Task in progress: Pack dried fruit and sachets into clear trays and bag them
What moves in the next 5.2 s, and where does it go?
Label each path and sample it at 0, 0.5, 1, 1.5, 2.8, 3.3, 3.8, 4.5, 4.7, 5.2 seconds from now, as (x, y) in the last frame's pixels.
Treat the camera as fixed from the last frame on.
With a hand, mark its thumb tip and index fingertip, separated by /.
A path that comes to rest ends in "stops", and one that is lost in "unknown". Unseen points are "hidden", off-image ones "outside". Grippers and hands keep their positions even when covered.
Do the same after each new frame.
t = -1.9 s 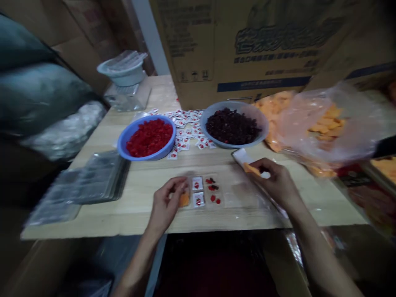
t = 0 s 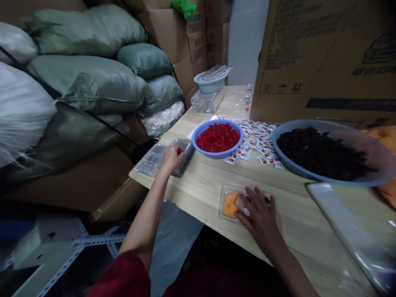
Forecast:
clear plastic tray lid: (179, 155) (180, 155) (180, 156) (175, 145) (189, 167) (210, 182) (223, 199) (224, 199) (238, 202) (255, 211)
clear plastic tray lid: hidden hidden hidden hidden (168, 153) (156, 151) (183, 155) (178, 153) stops
left hand: (188, 155)/(187, 155) (186, 155)/(182, 159) (185, 155)/(183, 157) (168, 144)/(169, 146) (152, 159)/(152, 161) (139, 157)/(141, 158) (179, 147)/(180, 145) (188, 156)/(188, 153) (213, 176)/(216, 168) (227, 195)/(243, 193)
right hand: (241, 211)/(240, 197) (255, 215)/(256, 198) (257, 217)/(257, 200) (258, 212)/(256, 200) (193, 184)/(191, 183) (228, 192)/(229, 184) (240, 206)/(241, 200) (255, 211)/(253, 204) (265, 212)/(260, 206) (299, 240)/(286, 227)

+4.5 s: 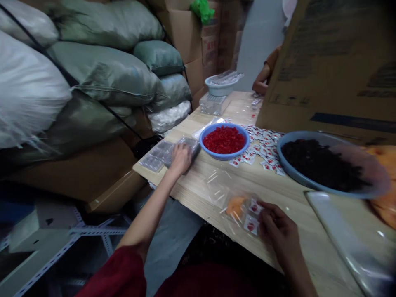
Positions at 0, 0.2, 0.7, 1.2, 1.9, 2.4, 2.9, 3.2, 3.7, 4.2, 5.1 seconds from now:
clear tray of dried fruit and sachets: (253, 215) (253, 215) (253, 215) (251, 216) (239, 225) (240, 226) (240, 248) (241, 253) (257, 245) (230, 200) (229, 200)
orange dried fruit slice: (238, 201) (238, 201) (238, 201) (237, 200) (225, 207) (227, 208) (222, 229) (223, 232) (234, 224) (213, 196) (211, 198)
clear plastic tray lid: (232, 198) (246, 202) (261, 212) (255, 214) (242, 225) (244, 224) (243, 247) (244, 253) (261, 243) (235, 199) (232, 199)
clear plastic bag: hidden hidden hidden hidden hidden hidden hidden hidden (334, 259) (334, 259) (340, 248)
left hand: (197, 154)/(197, 152) (223, 176)/(225, 168) (234, 195)/(251, 194) (231, 198)/(235, 190) (221, 213)/(220, 196) (224, 214)/(225, 197) (222, 240)/(216, 230) (230, 246)/(232, 240) (243, 236)/(244, 230) (225, 207)/(221, 202) (222, 208)/(222, 200)
right hand: (262, 211)/(259, 206) (271, 214)/(266, 207) (302, 241)/(290, 229) (290, 245)/(289, 233) (267, 245)/(267, 228) (268, 264)/(256, 258) (269, 269)/(261, 269) (269, 273)/(260, 269) (291, 258)/(277, 250) (296, 237)/(295, 235) (307, 235)/(303, 240)

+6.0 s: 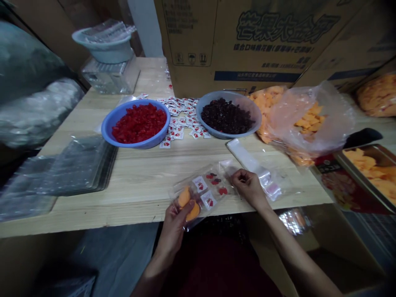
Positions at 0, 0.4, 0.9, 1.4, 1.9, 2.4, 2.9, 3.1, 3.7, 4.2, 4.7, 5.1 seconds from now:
clear tray of dried fruit and sachets: (203, 192) (209, 194) (212, 195) (199, 193) (200, 190) (214, 200) (222, 191) (224, 187) (229, 182) (242, 177) (250, 176) (250, 180)
orange dried fruit slice: (184, 196) (189, 196) (193, 196) (180, 198) (181, 197) (195, 205) (204, 193) (204, 190) (211, 184) (226, 176) (233, 173) (235, 177)
clear plastic tray lid: (203, 191) (209, 193) (212, 195) (199, 192) (200, 189) (214, 199) (222, 190) (224, 186) (229, 181) (242, 176) (250, 175) (250, 179)
clear plastic bag: (244, 177) (242, 180) (242, 180) (248, 180) (250, 180) (246, 185) (243, 183) (242, 179) (243, 180) (248, 177) (252, 175) (252, 180)
left hand: (194, 202)/(193, 193) (201, 201)/(200, 196) (205, 203)/(204, 197) (191, 203)/(190, 195) (193, 201)/(190, 191) (208, 211)/(205, 204) (216, 198)/(214, 195) (216, 194)/(215, 190) (223, 189)/(220, 183) (227, 187)/(230, 183) (227, 182)/(221, 181) (223, 170)/(225, 171)
right hand: (232, 178)/(234, 182) (232, 181)/(232, 185) (230, 180)/(229, 181) (232, 176)/(232, 180) (233, 176)/(233, 179) (231, 178)/(230, 180) (227, 181)/(226, 185) (232, 186)/(233, 185) (230, 196)/(229, 200) (240, 189)/(240, 193) (230, 195)/(228, 197) (224, 208)/(235, 179)

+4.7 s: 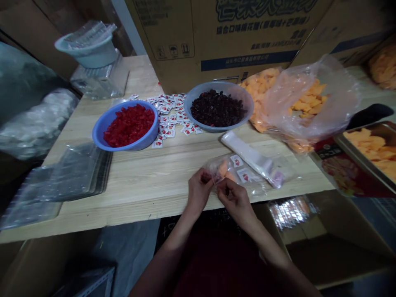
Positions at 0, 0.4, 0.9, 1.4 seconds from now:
clear tray of dried fruit and sachets: (240, 169) (240, 174) (241, 172) outside
clear plastic tray lid: (240, 168) (240, 173) (241, 171) outside
clear plastic bag: (238, 169) (238, 174) (239, 171) outside
left hand: (218, 177)/(212, 176) (212, 166)/(216, 165) (211, 157)/(212, 147) (215, 171)/(212, 161)
right hand: (219, 190)/(218, 192) (215, 203)/(224, 174) (247, 178)/(236, 168) outside

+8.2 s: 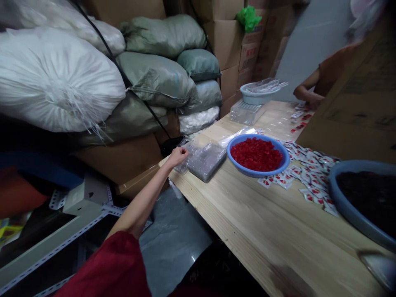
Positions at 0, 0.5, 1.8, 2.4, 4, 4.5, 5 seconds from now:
empty clear plastic tray: (186, 155) (231, 172) (293, 259) (287, 256) (281, 238) (289, 244) (281, 245)
empty clear plastic tray: hidden hidden hidden (307, 270) (182, 157) (186, 156) (186, 156)
left hand: (189, 153)/(187, 156) (214, 174)/(216, 179) (337, 286)/(335, 289) (323, 281)/(316, 285) (192, 150)/(191, 146) (236, 187)/(246, 180) outside

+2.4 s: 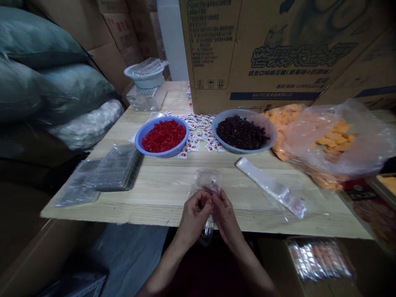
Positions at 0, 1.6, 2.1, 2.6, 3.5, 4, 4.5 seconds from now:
empty clear plastic tray: (208, 198) (209, 187) (211, 188) (208, 193) stops
empty clear plastic tray: (205, 202) (73, 187) (80, 183) stops
dark dried fruit piece: hidden hidden hidden hidden hidden (244, 151) (228, 181)
left hand: (214, 200)/(214, 205) (89, 169)/(85, 165) (125, 187)/(134, 173) (161, 233)/(168, 208) (168, 141)/(168, 141) (229, 185)/(229, 186) (168, 141)/(166, 141)
right hand: (214, 196)/(212, 185) (201, 204)/(199, 196) (215, 207)/(216, 191) (222, 212)/(215, 196) (244, 136)/(242, 136) (244, 151)/(245, 148) (232, 182)/(226, 180)

